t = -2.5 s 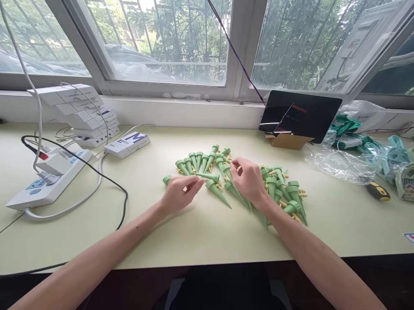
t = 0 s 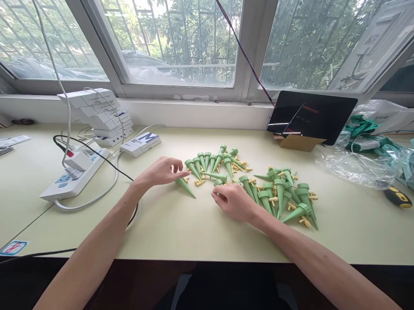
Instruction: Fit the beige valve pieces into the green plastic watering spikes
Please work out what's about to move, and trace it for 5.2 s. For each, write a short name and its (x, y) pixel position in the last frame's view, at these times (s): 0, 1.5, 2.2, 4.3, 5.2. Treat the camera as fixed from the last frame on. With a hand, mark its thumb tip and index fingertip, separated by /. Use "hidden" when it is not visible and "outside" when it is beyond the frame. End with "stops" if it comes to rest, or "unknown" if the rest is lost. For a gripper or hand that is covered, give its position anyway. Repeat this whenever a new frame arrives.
green plastic watering spike: (184, 185) (197, 210) (209, 204) (201, 197) (203, 190)
left hand: (189, 174)/(180, 176) (205, 195)/(200, 195) (214, 187)/(207, 190) (212, 182)/(200, 185) (208, 173)/(209, 176)
right hand: (216, 195)/(220, 205) (215, 191)/(210, 191) (219, 189)/(213, 190) (217, 196)/(211, 201) (214, 195)/(210, 194)

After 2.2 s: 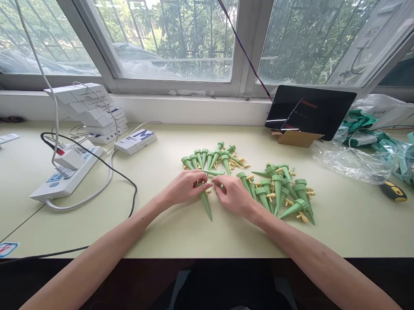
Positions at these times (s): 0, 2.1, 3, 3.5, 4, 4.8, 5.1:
green plastic watering spike: (206, 201) (198, 195) (199, 187) (203, 189) stops
beige valve piece: hidden (209, 194) hidden hidden hidden (213, 181) (213, 181)
left hand: (211, 184)/(204, 188) (209, 179)/(197, 183) (205, 170)/(206, 173) (208, 173)/(209, 176) (212, 178)/(212, 178) stops
right hand: (216, 186)/(211, 187) (214, 194)/(208, 198) (211, 193)/(207, 191) (215, 185)/(212, 182) (216, 183)/(213, 179) (215, 183)/(212, 177) (215, 182)/(212, 176)

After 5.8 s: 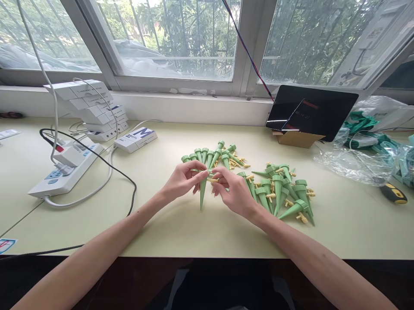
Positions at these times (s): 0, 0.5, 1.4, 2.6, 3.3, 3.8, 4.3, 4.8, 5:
left hand: (209, 173)/(208, 173) (208, 173)/(209, 172) (207, 171)/(211, 166) (208, 175)/(208, 173) stops
right hand: (214, 183)/(210, 175) (213, 180)/(213, 177) (216, 176)/(215, 178) (216, 179)/(219, 189) (217, 178)/(221, 190) (216, 180)/(219, 190) (217, 178)/(221, 191) stops

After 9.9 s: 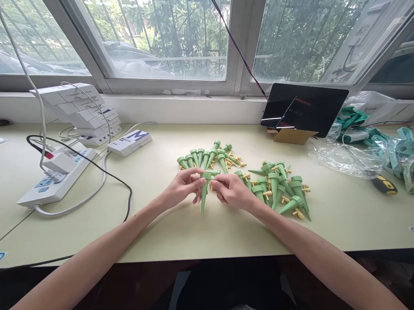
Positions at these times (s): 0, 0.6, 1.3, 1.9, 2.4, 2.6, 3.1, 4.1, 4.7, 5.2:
green plastic watering spike: (204, 191) (204, 191) (200, 190) (197, 194) (206, 198) (207, 199) (204, 204) (206, 199) stops
beige valve piece: (211, 183) (210, 183) (207, 183) (209, 186) (210, 188) (211, 189) (209, 193) (212, 192) stops
left hand: (205, 182)/(208, 178) (204, 180)/(208, 176) (207, 175)/(210, 174) (209, 179)/(214, 180) (210, 184)/(205, 190) (210, 185)/(203, 191) (208, 190)/(199, 195) (199, 170)/(195, 179) stops
right hand: (211, 183)/(218, 195) (210, 182)/(217, 194) (208, 181)/(213, 194) (207, 183)/(212, 198) (207, 186)/(220, 195) (211, 182)/(219, 190) (215, 179)/(220, 187) stops

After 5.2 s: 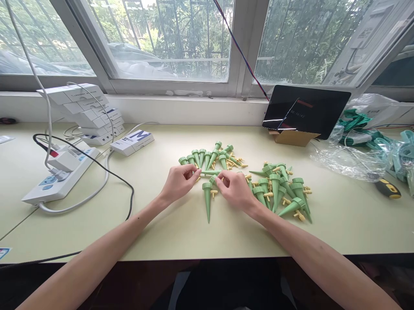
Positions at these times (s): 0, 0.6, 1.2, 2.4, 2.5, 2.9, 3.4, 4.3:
green plastic watering spike: (207, 200) (207, 200) (208, 201) (191, 180) (190, 181) (184, 187) (183, 192) (186, 194)
beige valve piece: (213, 193) (213, 193) (213, 194) (196, 174) (195, 174) hidden hidden hidden
left hand: (201, 171)/(198, 180) (207, 179)/(203, 186) (211, 187)/(207, 190) (195, 166)/(191, 170) (193, 167)/(189, 171) (190, 176)/(189, 174) (196, 181)/(193, 181) (201, 184)/(195, 188)
right hand: (216, 178)/(219, 187) (216, 179)/(219, 186) (213, 183)/(214, 191) (212, 187)/(213, 192) stops

